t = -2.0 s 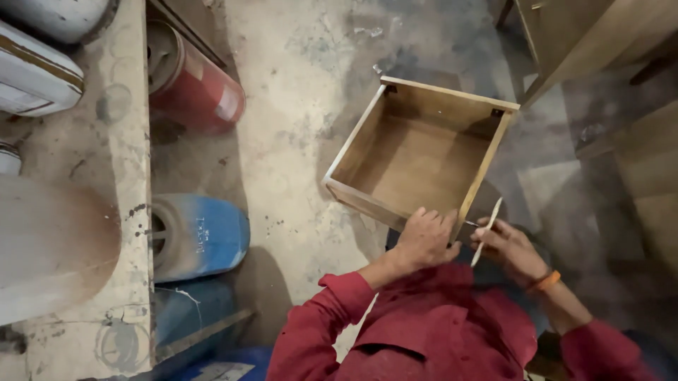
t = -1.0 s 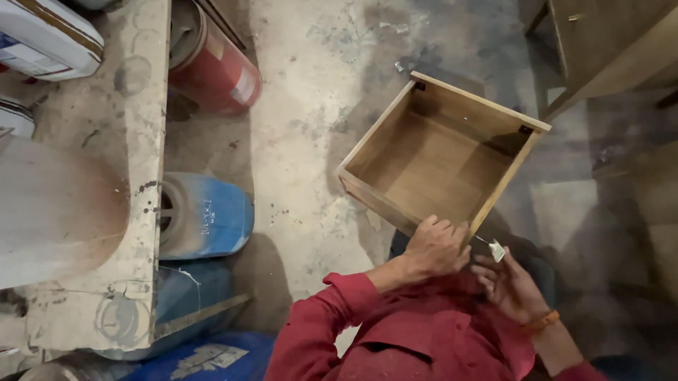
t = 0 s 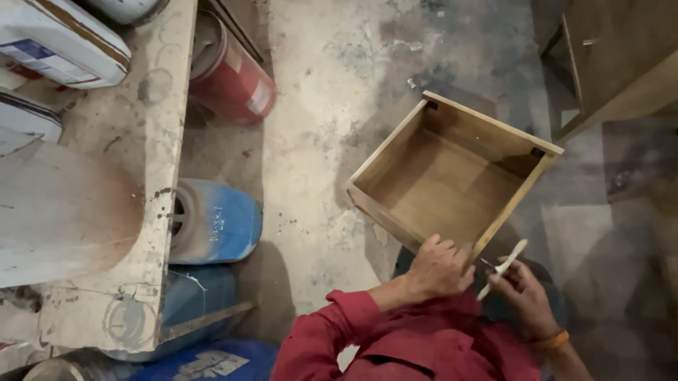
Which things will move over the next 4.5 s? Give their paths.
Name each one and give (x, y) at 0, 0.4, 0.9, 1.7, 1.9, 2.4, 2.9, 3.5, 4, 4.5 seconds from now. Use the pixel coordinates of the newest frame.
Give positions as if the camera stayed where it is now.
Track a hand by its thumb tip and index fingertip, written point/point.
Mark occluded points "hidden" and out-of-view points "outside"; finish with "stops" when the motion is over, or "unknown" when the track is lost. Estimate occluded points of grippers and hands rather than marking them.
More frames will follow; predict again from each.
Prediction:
left hand: (474, 271)/(470, 243) (472, 272)/(469, 245) (473, 271)/(468, 253) (471, 269)/(470, 244) (469, 266)/(465, 240) (472, 269)/(468, 245) (472, 272)/(471, 246) (473, 269)/(464, 257) stops
right hand: (506, 275)/(499, 264) (521, 270)/(497, 274) (503, 286)/(499, 269) (509, 283)/(516, 270) (513, 263)/(483, 266) (523, 275)/(518, 265) (526, 285)/(522, 277) (512, 283)/(523, 271) (512, 282)/(504, 272) (501, 276)/(507, 260)

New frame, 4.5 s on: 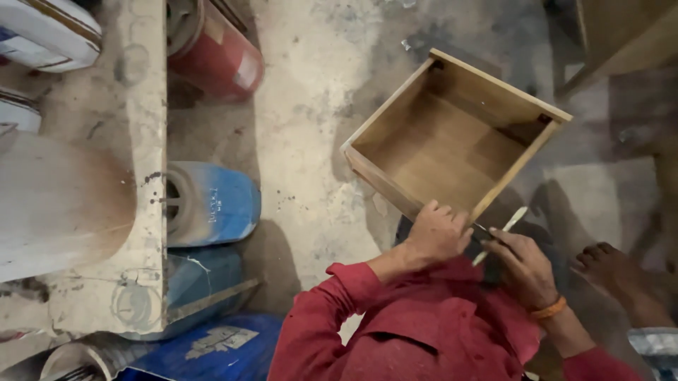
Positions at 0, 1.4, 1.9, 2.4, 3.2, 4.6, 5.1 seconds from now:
right hand: (502, 243)/(508, 226) (493, 248)/(492, 244) (501, 248)/(503, 236) (507, 235)/(498, 232) (488, 252)/(479, 250) (523, 222)/(495, 222) (503, 232)/(491, 240)

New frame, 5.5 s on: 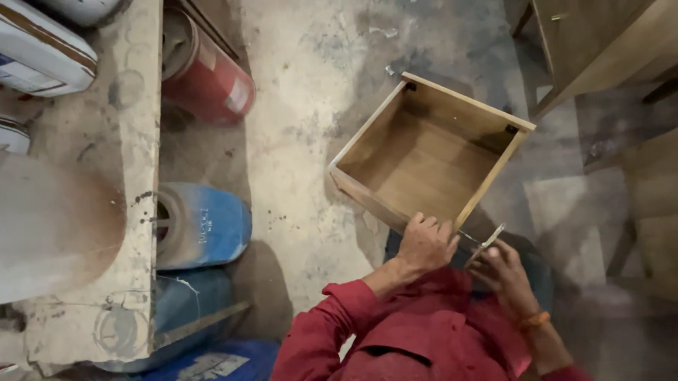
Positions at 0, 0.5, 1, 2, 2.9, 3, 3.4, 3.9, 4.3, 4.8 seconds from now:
white T-handle tool: (484, 247) (480, 243) (477, 252) (476, 253) (483, 246) (468, 262) (478, 252) (479, 253) (480, 254) (499, 274)
right hand: (491, 252)/(493, 243) (492, 249)/(496, 240) (489, 254)/(498, 243) (486, 256)/(492, 244) (472, 257)/(474, 246) (479, 259)/(477, 249) (475, 255)/(477, 244) (478, 253)/(476, 242) (488, 254)/(492, 244) (491, 274)/(492, 267)

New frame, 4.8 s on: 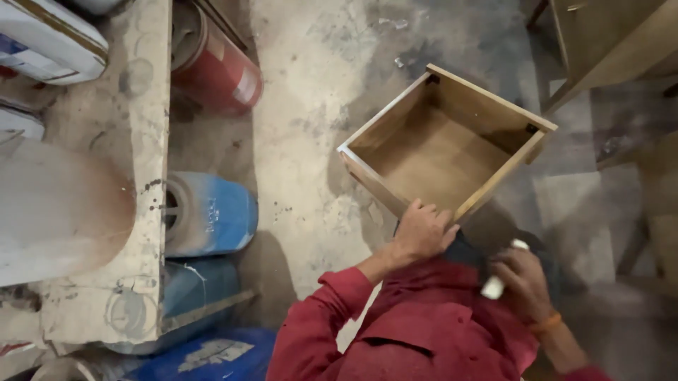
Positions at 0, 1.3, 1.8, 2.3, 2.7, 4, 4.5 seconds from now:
wooden drawer: (445, 150) (451, 158) (450, 166) (459, 175) (554, 211) hidden (544, 225)
white T-handle tool: (504, 269) (412, 221) (407, 224) (325, 222) (368, 209) (440, 62) (435, 4)
left hand: (456, 228)/(444, 219) (426, 218)/(425, 226) (406, 206)/(423, 218) (312, 200)/(338, 208) (370, 190)/(391, 204) (445, 62)/(462, 83) outside
right hand: (496, 269)/(498, 262) (430, 246)/(432, 229) (475, 223)/(461, 199) (458, 208)/(474, 181) (554, 214)/(594, 168) unknown

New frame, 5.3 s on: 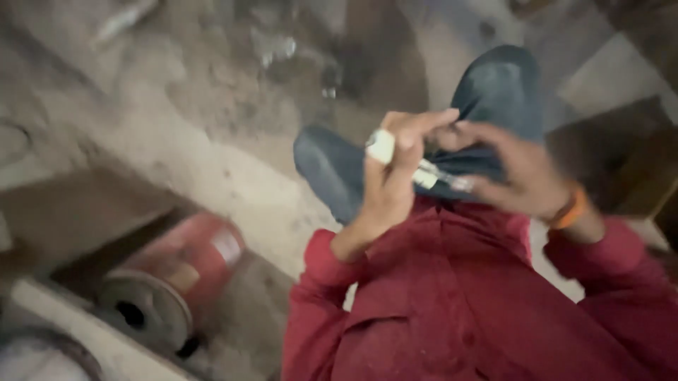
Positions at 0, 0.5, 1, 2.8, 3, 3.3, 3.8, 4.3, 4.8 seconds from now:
white T-handle tool: (403, 161) (623, 34) (574, 84) hidden hidden hidden hidden (474, 22) outside
wooden drawer: hidden hidden hidden outside outside outside (272, 60) (289, 65) (302, 27)
left hand: (412, 137)/(442, 122) outside outside (444, 85)/(440, 81) (409, 101)/(409, 95) (306, 87)/(295, 75) (255, 156)/(263, 125) (356, 84)/(354, 49) (337, 19)/outside
right hand: (455, 184)/(460, 124) (611, 57)/(596, 63) (535, 104)/(535, 106) unknown

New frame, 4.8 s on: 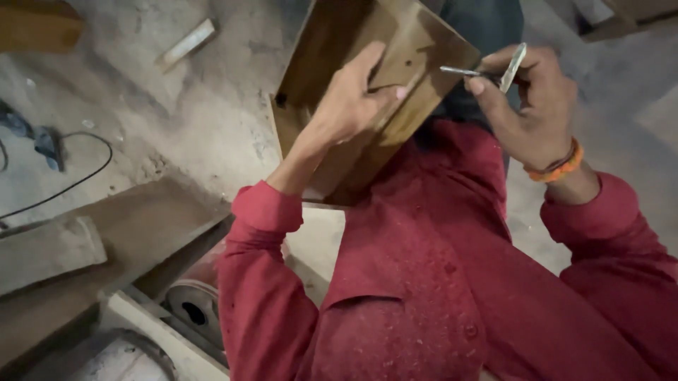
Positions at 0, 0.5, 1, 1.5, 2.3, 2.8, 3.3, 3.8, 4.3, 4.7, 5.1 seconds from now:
white T-handle tool: (511, 70) (482, 93) (529, 50) (563, 45) (502, 95) (523, 92) (537, 80) (553, 65) (532, 66) (520, 90) hidden
wooden drawer: (366, 95) (382, 82) (375, 62) (381, 60) (385, 57) (387, 66) (392, 63) (390, 63) (390, 60) (389, 61) (401, 52)
left hand: (401, 89)/(390, 57) (453, 87)/(456, 45) (472, 66)/(472, 29) (485, 66)/(516, 18) (496, 73)/(520, 43) (501, 78)/(522, 55) (501, 69)/(530, 42) (501, 67)/(533, 39) (506, 74)/(526, 12) (483, 90)/(484, 45) (488, 72)/(497, 35)
right hand: (478, 87)/(500, 70) (485, 85)/(475, 77) (491, 71)/(494, 60) (513, 59)/(518, 44) (513, 99)/(521, 76) (534, 105)/(542, 68) (554, 89)/(588, 58) (535, 83)/(548, 75) (517, 92)/(536, 75) (544, 104)/(549, 87) unknown

